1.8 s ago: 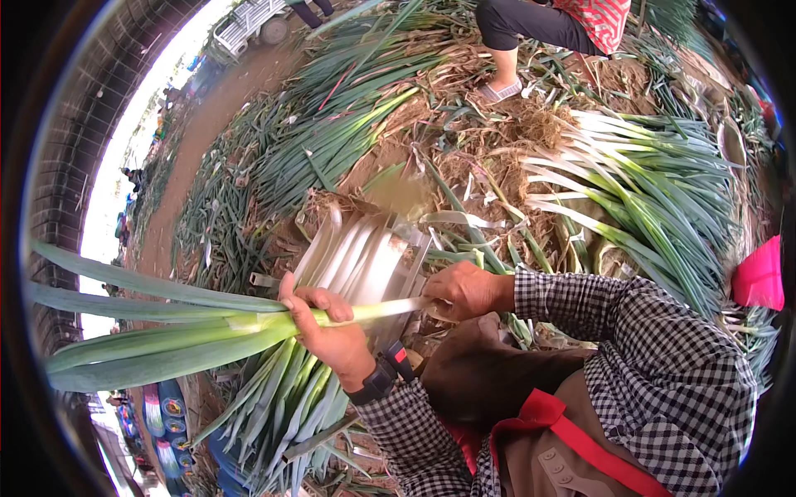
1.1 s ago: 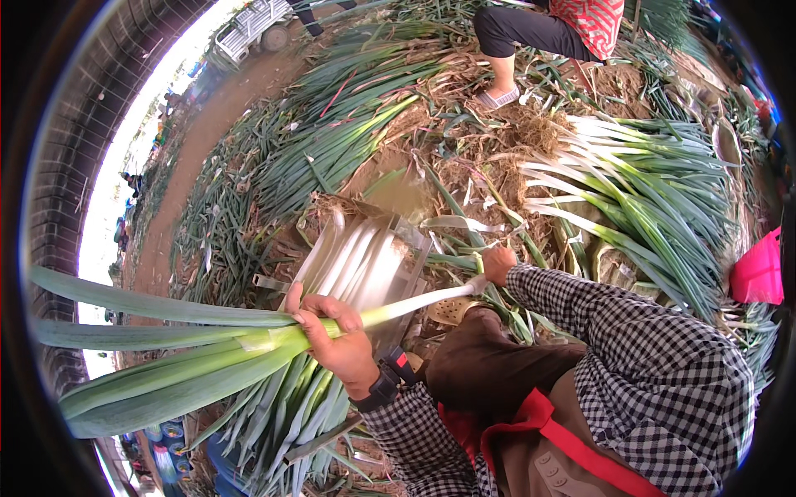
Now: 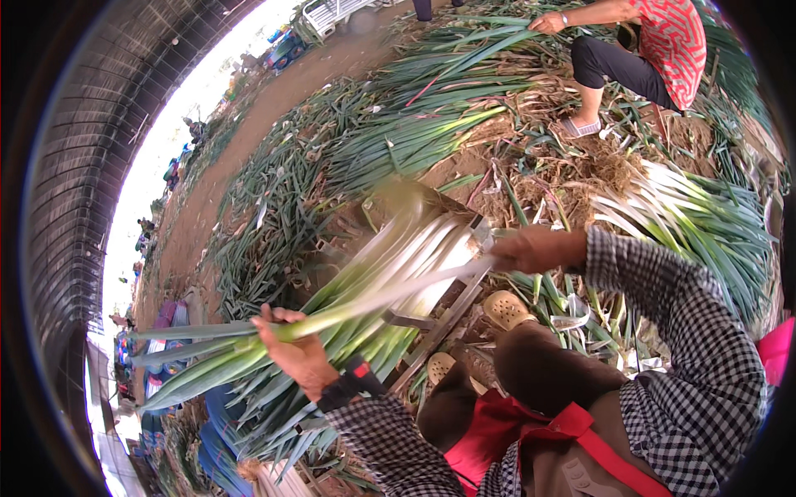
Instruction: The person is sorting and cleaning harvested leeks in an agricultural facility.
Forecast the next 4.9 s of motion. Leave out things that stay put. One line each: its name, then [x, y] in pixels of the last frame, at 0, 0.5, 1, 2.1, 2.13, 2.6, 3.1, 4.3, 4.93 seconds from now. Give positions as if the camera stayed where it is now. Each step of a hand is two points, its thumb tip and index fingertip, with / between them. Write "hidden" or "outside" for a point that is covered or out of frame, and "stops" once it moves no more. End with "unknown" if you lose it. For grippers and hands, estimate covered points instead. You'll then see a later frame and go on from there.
long peeled leek: [298, 328] [298, 299] [315, 292] stops
handful of stripped leek leaves: hidden hidden hidden hidden hidden hidden hidden [561, 311] [537, 310]
left hand: [251, 321]/[266, 307] [273, 312]/[282, 307] [329, 304]/[316, 290] [341, 321]/[332, 304] [340, 325]/[332, 308] [325, 322]/[317, 306] [326, 316]/[321, 314] [317, 307]/[313, 306] [406, 309]/[383, 308]
right hand: [497, 270]/[498, 263] [400, 196]/[403, 195] [421, 198]/[422, 202] [399, 268]/[405, 262] [395, 269]/[400, 261] [373, 261]/[378, 254] [400, 241]/[396, 238] [497, 235]/[496, 225] [544, 382]/[561, 340]

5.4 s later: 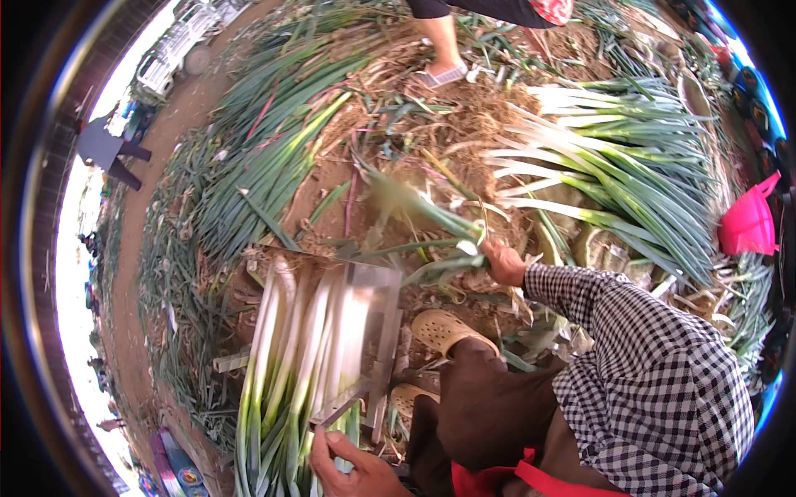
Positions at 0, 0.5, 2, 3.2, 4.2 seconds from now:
handful of stripped leek leaves: [450, 242] [201, 167] hidden hidden hidden
left hand: [334, 433]/[321, 431] [391, 377]/[367, 377] [558, 110]/[539, 102] [577, 106]/[564, 97] [587, 108]/[577, 99]
right hand: [492, 263]/[486, 248] [177, 248]/[141, 213] [462, 276]/[461, 271] [590, 188]/[589, 180] [601, 195]/[602, 190]

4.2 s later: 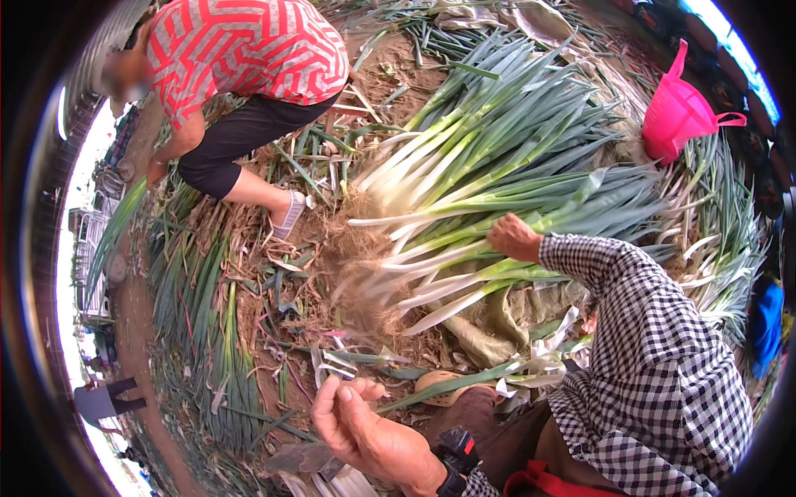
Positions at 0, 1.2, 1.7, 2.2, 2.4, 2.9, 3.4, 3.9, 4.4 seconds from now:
pair of leeks with roots: hidden [490, 204] [489, 211] [485, 216] [469, 197] [374, 352] outside hidden hidden
left hand: [341, 392]/[331, 376] [349, 390]/[343, 376] [366, 376]/[359, 361] [379, 347]/[369, 335] [390, 310]/[382, 301] [194, 419]/[197, 326] unknown
right hand: [494, 242]/[493, 235] [489, 203]/[490, 200] [479, 218]/[480, 211] [482, 217]/[484, 212] [462, 208]/[460, 199] [340, 374]/[332, 348] outside/[325, 485] unknown

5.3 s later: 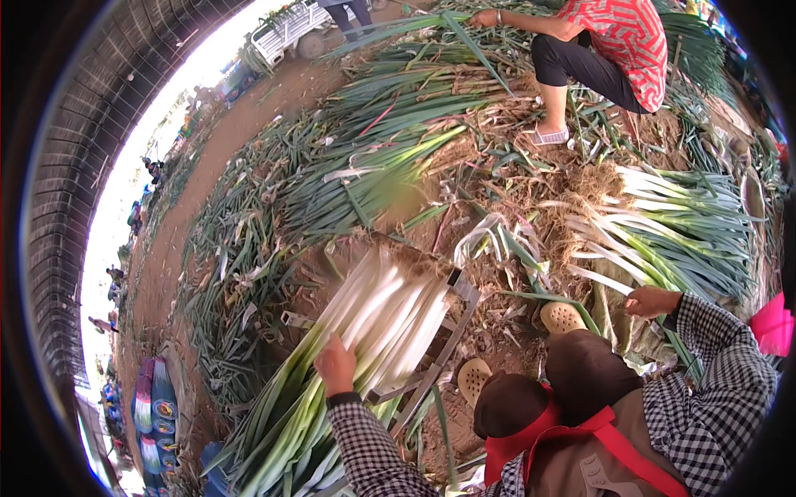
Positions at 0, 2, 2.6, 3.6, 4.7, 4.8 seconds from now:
left hand: [356, 344]/[340, 340] [559, 209]/[521, 201] [566, 214]/[548, 202] [525, 278]/[519, 275] [553, 318]/[551, 308] [574, 307]/[573, 297]
right hand: [626, 313]/[629, 309] [624, 275]/[627, 264] [644, 336]/[646, 336] [642, 275]/[645, 274] [636, 285]/[639, 265] [640, 282]/[647, 264]

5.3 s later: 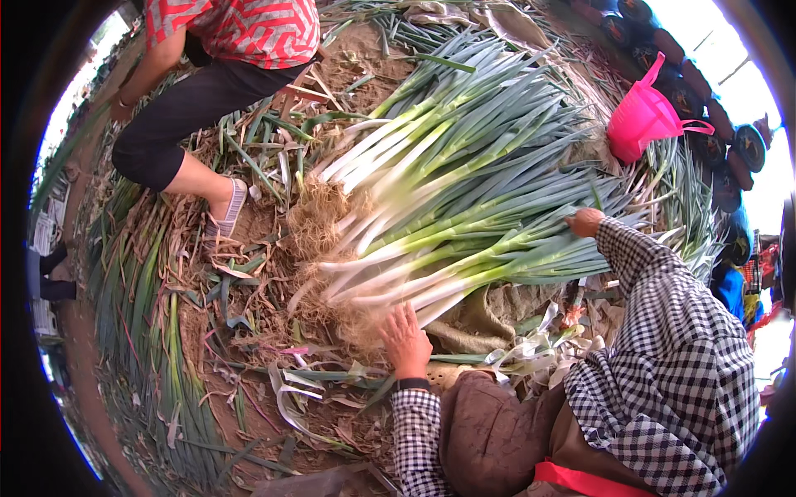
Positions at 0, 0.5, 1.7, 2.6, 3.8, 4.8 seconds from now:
bunch of three leeks with roots: hidden hidden hidden [463, 241] [453, 230] [469, 290]
small bunch of leeks with roots: [479, 273] [475, 285] [498, 295] [486, 301] stops
left hand: [421, 331]/[405, 303] [429, 349]/[415, 323] [443, 365]/[435, 360] [434, 358]/[426, 353] [385, 361]/[397, 354] [389, 367]/[399, 360]
right hand: [565, 228]/[569, 219] [457, 298]/[451, 278] [498, 308]/[494, 294] [451, 258]/[446, 247] [444, 237]/[441, 230] [478, 284]/[473, 277]

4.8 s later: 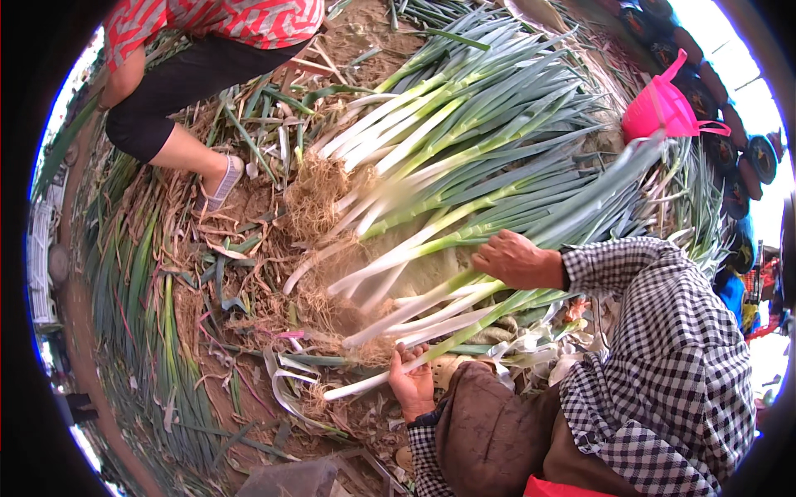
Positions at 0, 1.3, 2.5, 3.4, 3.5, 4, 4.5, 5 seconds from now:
bunch of three leeks with roots: [479, 276] [429, 313] outside hidden hidden outside outside outside
left hand: [391, 352]/[402, 344] [369, 344]/[369, 321] unknown
right hand: [488, 270]/[483, 262] [435, 313]/[426, 299] outside/[475, 483] [457, 476]/[426, 453] [445, 468]/[426, 445] [390, 452]/[371, 422] outside outside

